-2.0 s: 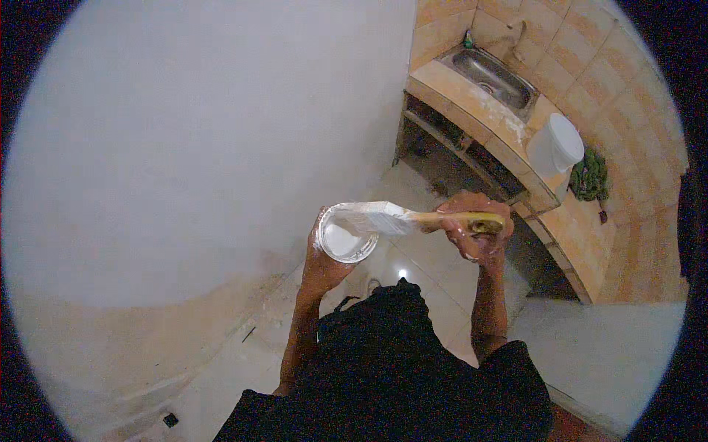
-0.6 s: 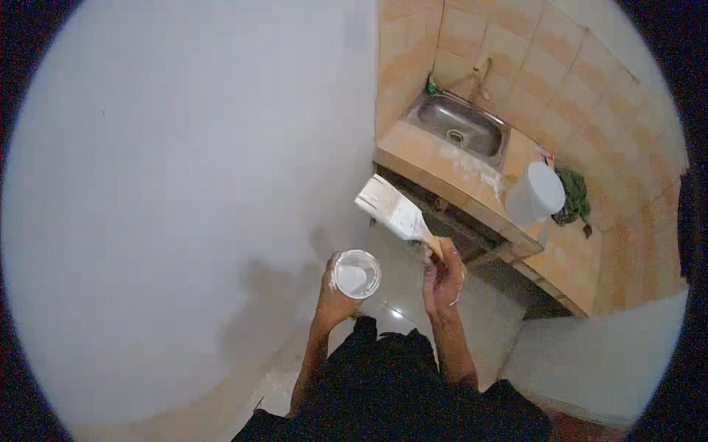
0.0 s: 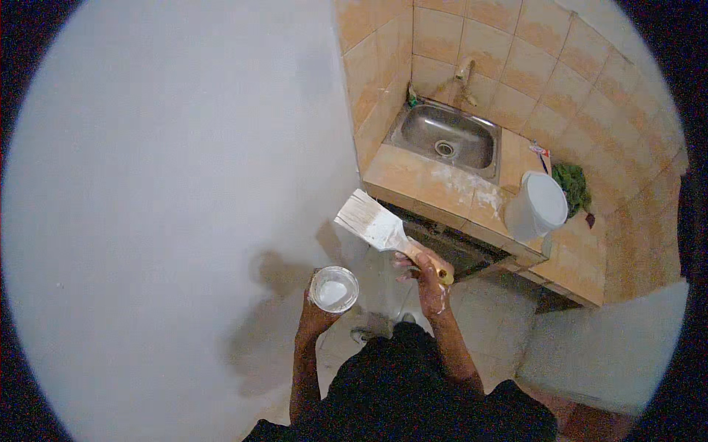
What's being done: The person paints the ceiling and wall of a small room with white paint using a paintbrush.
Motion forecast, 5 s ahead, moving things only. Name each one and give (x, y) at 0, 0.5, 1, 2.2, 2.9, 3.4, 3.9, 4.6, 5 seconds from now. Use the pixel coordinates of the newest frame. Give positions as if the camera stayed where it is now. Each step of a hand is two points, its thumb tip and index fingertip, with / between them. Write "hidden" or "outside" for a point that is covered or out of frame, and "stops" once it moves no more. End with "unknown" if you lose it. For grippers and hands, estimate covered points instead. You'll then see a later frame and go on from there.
paintbrush with wooden handle: (394, 236) (384, 211) (378, 168) (345, 52) (296, 143) (333, 122) (367, 113) (448, 229) (435, 270)
small plastic paint cup: (333, 290) (341, 298) (360, 310) (350, 309) (355, 309) (352, 312) (355, 309) (356, 308) (360, 303)
left hand: (352, 306)/(327, 273) (365, 299)/(338, 286) (383, 309)/(353, 296) (374, 321)/(338, 297) (384, 313)/(349, 293) (379, 322)/(339, 296) (384, 325)/(337, 288) (388, 321)/(334, 278) (395, 315)/(356, 275)
right hand: (423, 254)/(410, 243) (410, 230)/(405, 213) (407, 208)/(402, 175) (399, 55)/(374, 68) (339, 125)/(327, 142) (355, 112)/(354, 132) (395, 96)/(386, 109) (497, 192)/(481, 194) (469, 259)/(474, 246)

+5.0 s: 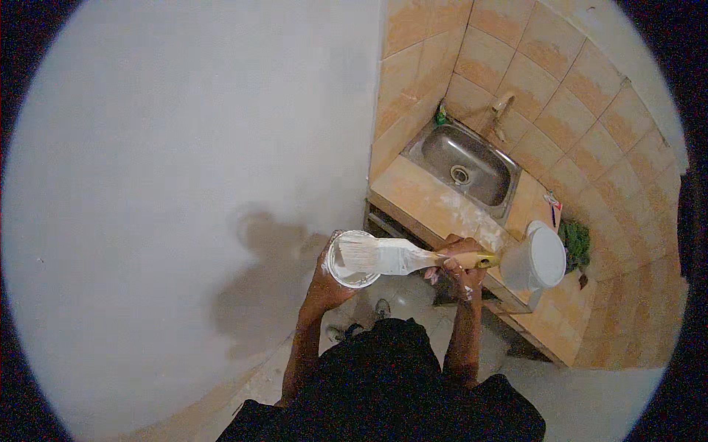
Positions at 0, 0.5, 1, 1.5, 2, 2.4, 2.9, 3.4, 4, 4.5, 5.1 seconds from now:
paintbrush with wooden handle: (414, 259) (410, 261) (402, 265) (396, 257) (395, 262) (395, 259) (419, 280) (436, 299) (385, 256) (412, 376) (373, 385)
small plastic paint cup: (353, 261) (359, 264) (357, 264) (358, 267) (361, 267) (359, 266) (360, 271) (372, 279) (346, 245) (365, 262) (386, 285)
left hand: (373, 278)/(357, 240) (378, 274)/(366, 244) (375, 276)/(359, 248) (376, 277)/(365, 246) (374, 279)/(363, 246) (374, 280)/(359, 245) (384, 293)/(365, 246) (382, 305)/(381, 256) (352, 283)/(375, 237) (336, 284)/(384, 263) (356, 302)/(402, 297)
right hand: (441, 262)/(450, 254) (445, 255)/(453, 251) (419, 256)/(424, 252) (402, 250)/(408, 253) (398, 258)/(411, 260) (397, 264)/(405, 256) (440, 295)/(447, 290) (439, 336)/(453, 325) (421, 327)/(416, 312) (367, 419)/(383, 398) (323, 400)/(342, 389)

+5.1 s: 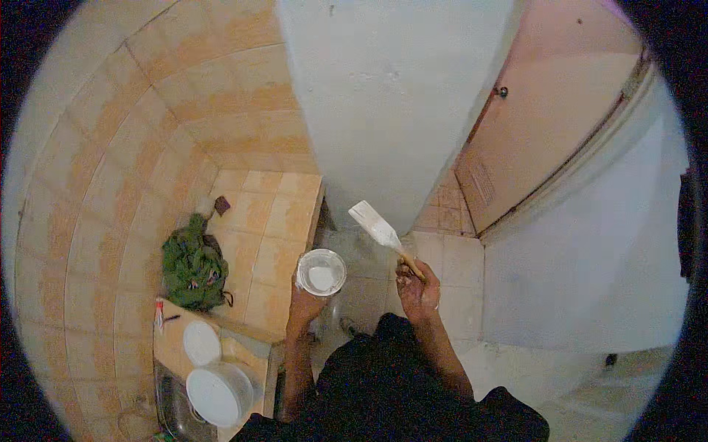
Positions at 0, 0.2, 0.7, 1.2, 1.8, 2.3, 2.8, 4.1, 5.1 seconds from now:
paintbrush with wooden handle: (389, 239) (392, 233) (389, 226) (375, 229) (379, 198) (374, 210) (377, 197) (381, 208) (404, 250)
small plastic paint cup: (321, 273) (323, 267) (327, 258) (327, 254) (332, 250) (338, 254) (338, 251) (338, 251) (349, 253)
left hand: (344, 285)/(323, 258) (344, 284)/(328, 258) (317, 348)/(304, 329) (311, 323)/(302, 305) (341, 259)/(334, 235) (346, 270)/(335, 242) (348, 269)/(335, 242) (353, 267)/(336, 237) (370, 269)/(354, 235)
right hand: (420, 259)/(405, 255) (426, 257)/(410, 252) (414, 246)/(402, 240) (378, 262)/(380, 239) (385, 241)/(382, 213) (383, 244)/(380, 217) (392, 238)/(388, 214) (394, 232)/(394, 211) (425, 255)/(421, 243)

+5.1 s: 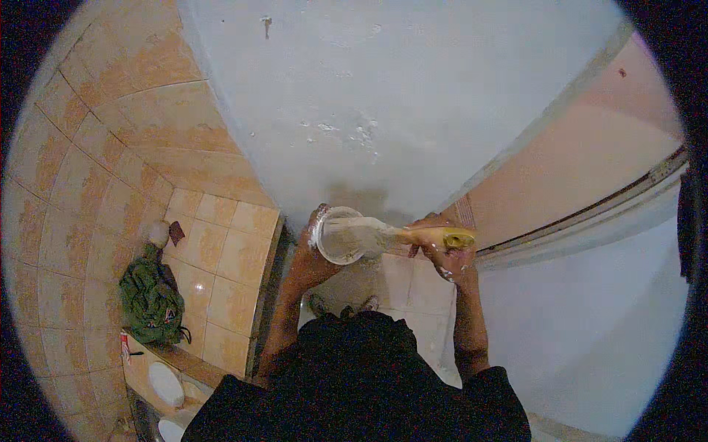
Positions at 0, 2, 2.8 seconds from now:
paintbrush with wooden handle: (396, 236) (400, 233) (379, 194)
small plastic paint cup: (338, 235) (357, 235) (325, 238)
left hand: (359, 253)/(345, 218) (377, 251)/(350, 211) (341, 254)/(319, 216)
right hand: (417, 243)/(413, 231) (416, 258)/(425, 246) (395, 229)/(387, 204)

